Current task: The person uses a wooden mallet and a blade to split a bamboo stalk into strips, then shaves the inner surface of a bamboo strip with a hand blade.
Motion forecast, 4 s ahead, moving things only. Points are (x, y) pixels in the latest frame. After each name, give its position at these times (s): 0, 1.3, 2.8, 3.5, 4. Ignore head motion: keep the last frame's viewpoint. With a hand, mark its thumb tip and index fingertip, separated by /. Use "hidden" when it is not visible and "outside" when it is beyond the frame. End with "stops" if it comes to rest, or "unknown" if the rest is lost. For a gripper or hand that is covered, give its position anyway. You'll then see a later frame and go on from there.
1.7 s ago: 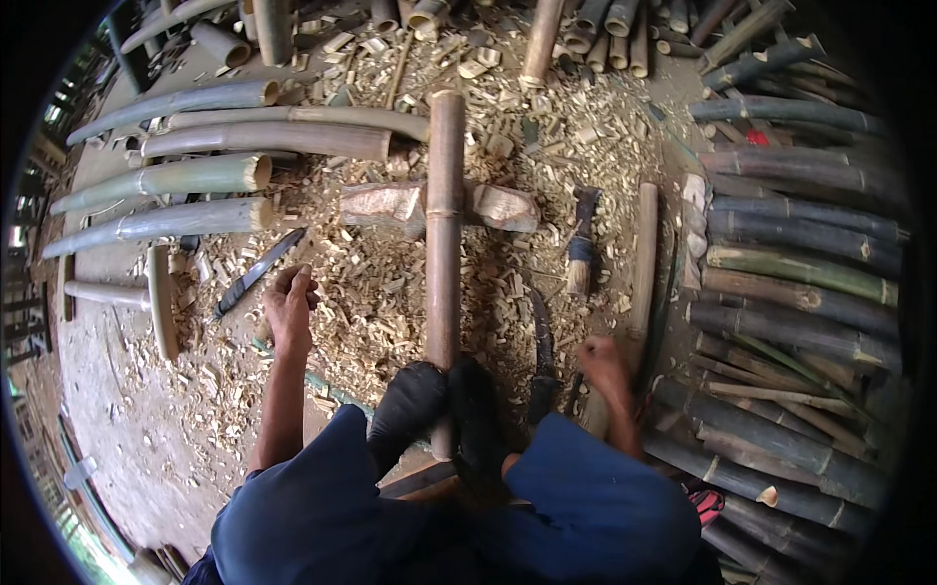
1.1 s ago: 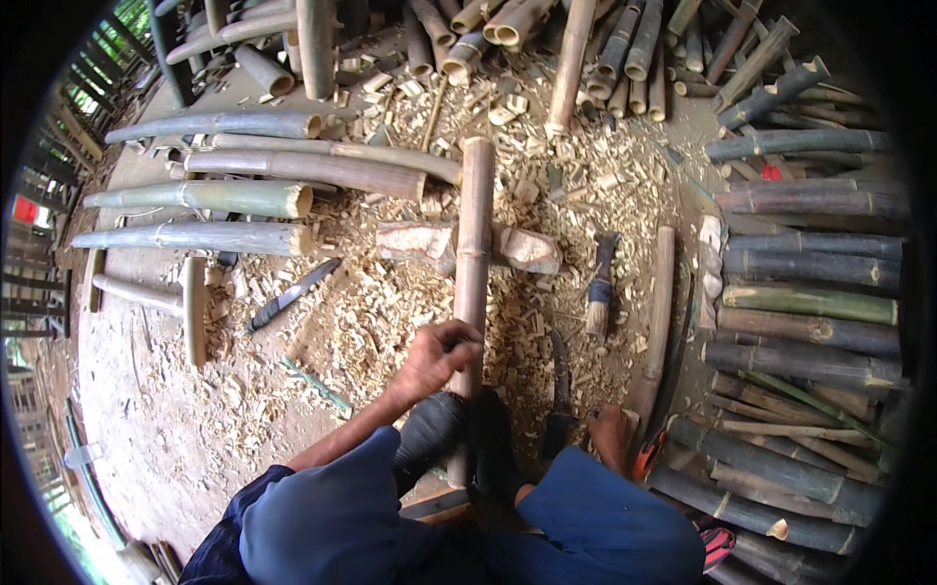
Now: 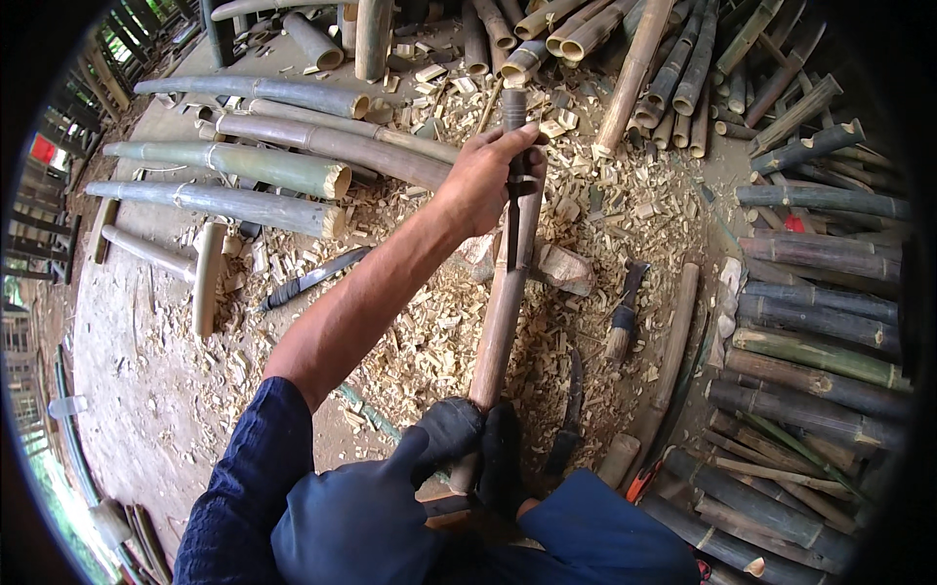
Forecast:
long metal chisel: (514, 175) (557, 204) (518, 190) (516, 196) (530, 199)
thick pale wooden club mallet: (615, 465) (671, 314) (685, 66) (637, 43) (660, 90)
left hand: (528, 129)/(543, 141) (612, 195)/(590, 211) (553, 171)/(547, 185) (545, 174)/(541, 189) (565, 179)/(562, 194)
right hand: (602, 481)/(625, 471) (644, 383)/(658, 328) (675, 175)/(695, 79) (696, 146)/(656, 47) (697, 174)/(685, 92)

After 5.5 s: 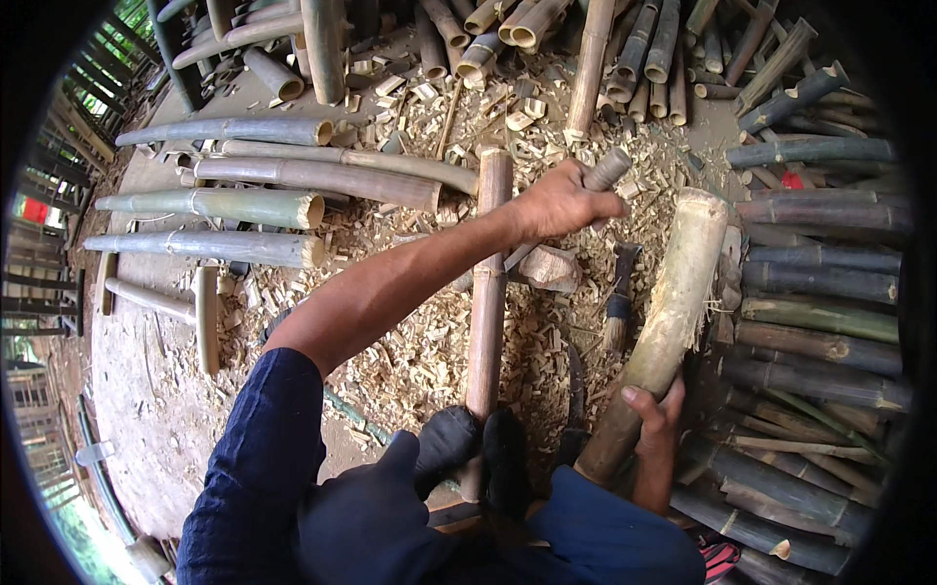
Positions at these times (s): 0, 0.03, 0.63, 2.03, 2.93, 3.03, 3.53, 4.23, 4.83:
long metal chisel: (565, 209) (568, 214) (568, 223) (545, 213) (547, 141) (547, 140) (552, 151) (583, 178) (511, 107)
thick pale wooden club mallet: (666, 336) (665, 336) (666, 339) (705, 215) (724, 275) (725, 271) (761, 203) (697, 239) (673, 339)
left hand: (624, 211)/(597, 216) (626, 218)/(597, 224) (625, 225)/(598, 232) (586, 206)/(580, 212) (604, 129)/(581, 144) (605, 131)/(581, 145) (604, 147)/(586, 158) (610, 187)/(601, 191) (551, 101)/(544, 105)
right hand: (633, 393)/(647, 351) (633, 393)/(647, 351) (636, 391)/(648, 355) (701, 273)/(735, 199) (702, 324)/(725, 272) (702, 321)/(725, 269) (713, 236)/(746, 193) (674, 271)/(713, 239) (656, 353)/(688, 329)

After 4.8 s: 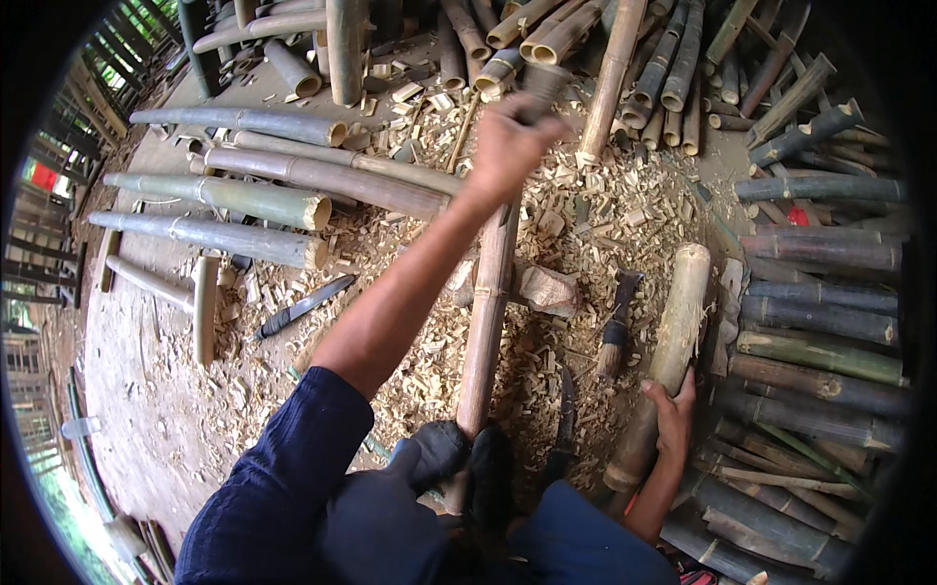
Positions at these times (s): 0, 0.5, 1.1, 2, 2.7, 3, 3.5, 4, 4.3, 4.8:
long metal chisel: (524, 129) (423, 194) (413, 208) (418, 212) (438, 198) (487, 206) (494, 208) (437, 208) (478, 192) (436, 219)
thick pale wooden club mallet: (666, 369) (652, 342) (655, 333) (644, 334) (664, 305) (564, 145) (582, 151) (661, 108) (662, 92) (657, 242)
left hand: (564, 126)/(558, 129) (410, 139)/(423, 156) (408, 150)/(420, 169) (415, 155)/(426, 174) (460, 146)/(459, 168) (526, 155)/(517, 177) (529, 163)/(522, 179) (437, 151)/(440, 169) (507, 157)/(502, 172) (427, 167)/(427, 185)
right hand: (648, 382)/(681, 359) (638, 373)/(672, 336) (637, 374)/(677, 331) (627, 380)/(668, 332) (656, 359)/(707, 301) (641, 203)/(647, 101) (626, 216)/(611, 116) (655, 202)/(712, 111) (645, 197)/(693, 83) (646, 285)/(686, 232)

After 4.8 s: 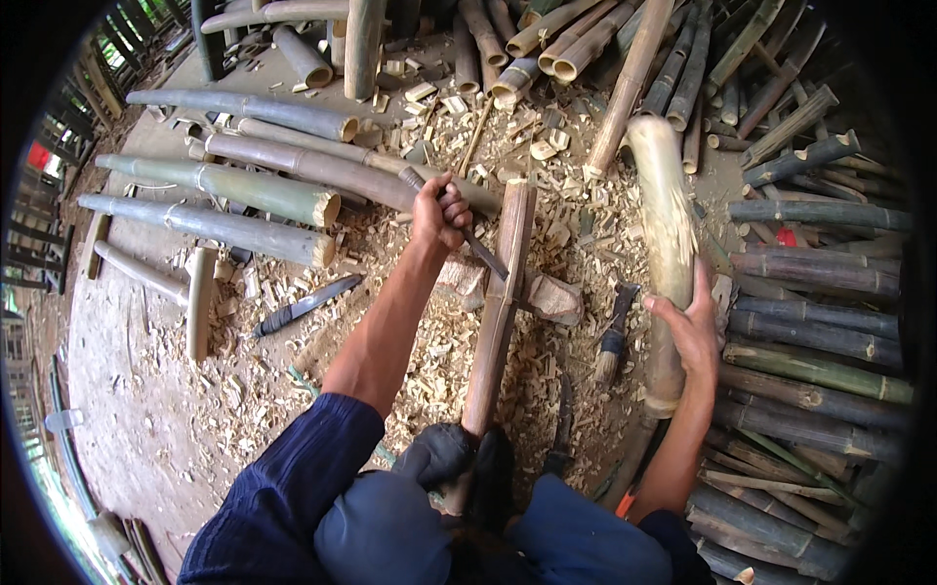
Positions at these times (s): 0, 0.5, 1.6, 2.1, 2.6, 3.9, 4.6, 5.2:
long metal chisel: (457, 224) (439, 175) (522, 172) (429, 190) (390, 319) (404, 345) stops
thick pale wooden club mallet: (669, 263) (684, 328) (634, 163) (666, 304) (655, 354) stops
thin bamboo strip: hidden hidden hidden hidden hidden (508, 312) (515, 331) (505, 326)
left hand: (445, 170)/(444, 188) (434, 117)/(437, 134) (546, 139)/(538, 159) (430, 151)/(431, 162) (434, 287)/(420, 275) (530, 265)/(522, 270) (510, 338)/(498, 341) (505, 326)/(495, 331)
right hand: (651, 299)/(688, 253) (665, 347)/(697, 318) (649, 213)/(654, 116) (646, 327)/(681, 292) (613, 269)/(621, 275) (529, 187)/(539, 193) (548, 198)/(566, 214) (520, 270)/(505, 276)

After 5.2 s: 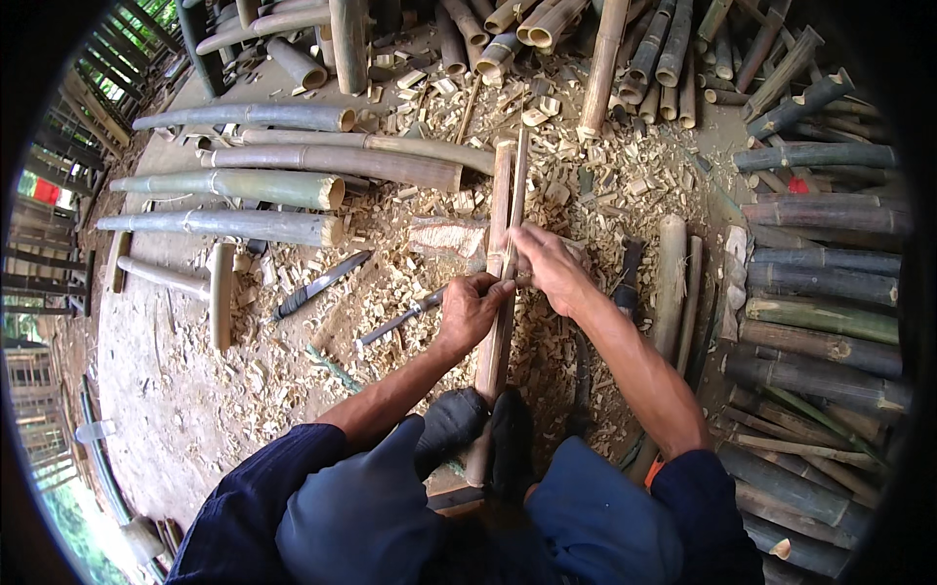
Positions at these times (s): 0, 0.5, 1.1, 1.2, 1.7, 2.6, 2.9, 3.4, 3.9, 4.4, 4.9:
thin bamboo strip: (507, 285) (501, 286) (510, 302) (507, 301) (466, 217) (276, 107) stops
hooked knife with wrapped wooden handle: (627, 290) (627, 290) (627, 290) (627, 290) (627, 290) (627, 290) (627, 290) (655, 299) (551, 333) (547, 294) (546, 303)
left hand: (506, 286)/(499, 293) (509, 315)/(499, 315) (507, 320)/(515, 353) (508, 327)/(509, 360) (451, 193)/(479, 244) (387, 175)/(382, 177) (474, 329)/(462, 319) (503, 343)/(494, 327) (511, 346)/(480, 326) (507, 350)/(481, 332) (503, 349)/(493, 316)
right hand: (513, 228)/(502, 236) (502, 246)/(509, 240) (511, 254)/(510, 252) (509, 253)/(511, 256) (585, 313)/(590, 257) (577, 344)/(575, 344) (607, 346)/(627, 335) (641, 291)/(642, 287) (533, 351)/(537, 340) (534, 298)/(533, 298) (530, 317)/(525, 311)

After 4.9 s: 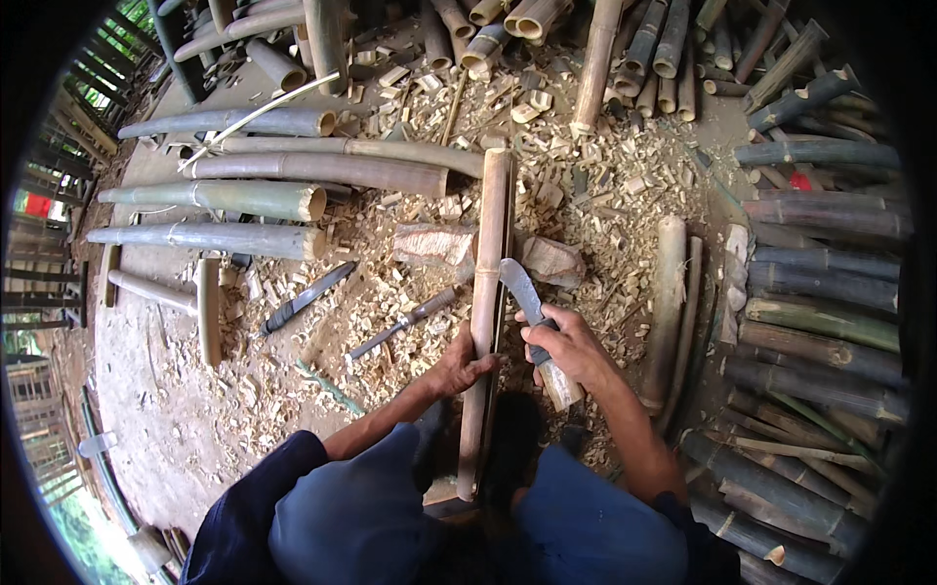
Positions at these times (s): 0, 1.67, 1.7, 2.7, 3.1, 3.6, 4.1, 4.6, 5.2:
hooked knife with wrapped wooden handle: (539, 332) (520, 366) (521, 363) (528, 236) (514, 363) (500, 372) (479, 361) (488, 359) (510, 223)
right hand: (525, 334)/(519, 325) (540, 344)/(516, 331) (539, 344)/(516, 331) (539, 218)/(528, 216) (522, 367)/(533, 340) (509, 361)/(524, 315) (509, 362)/(525, 314) (502, 352)/(520, 307) (511, 231)/(527, 211)

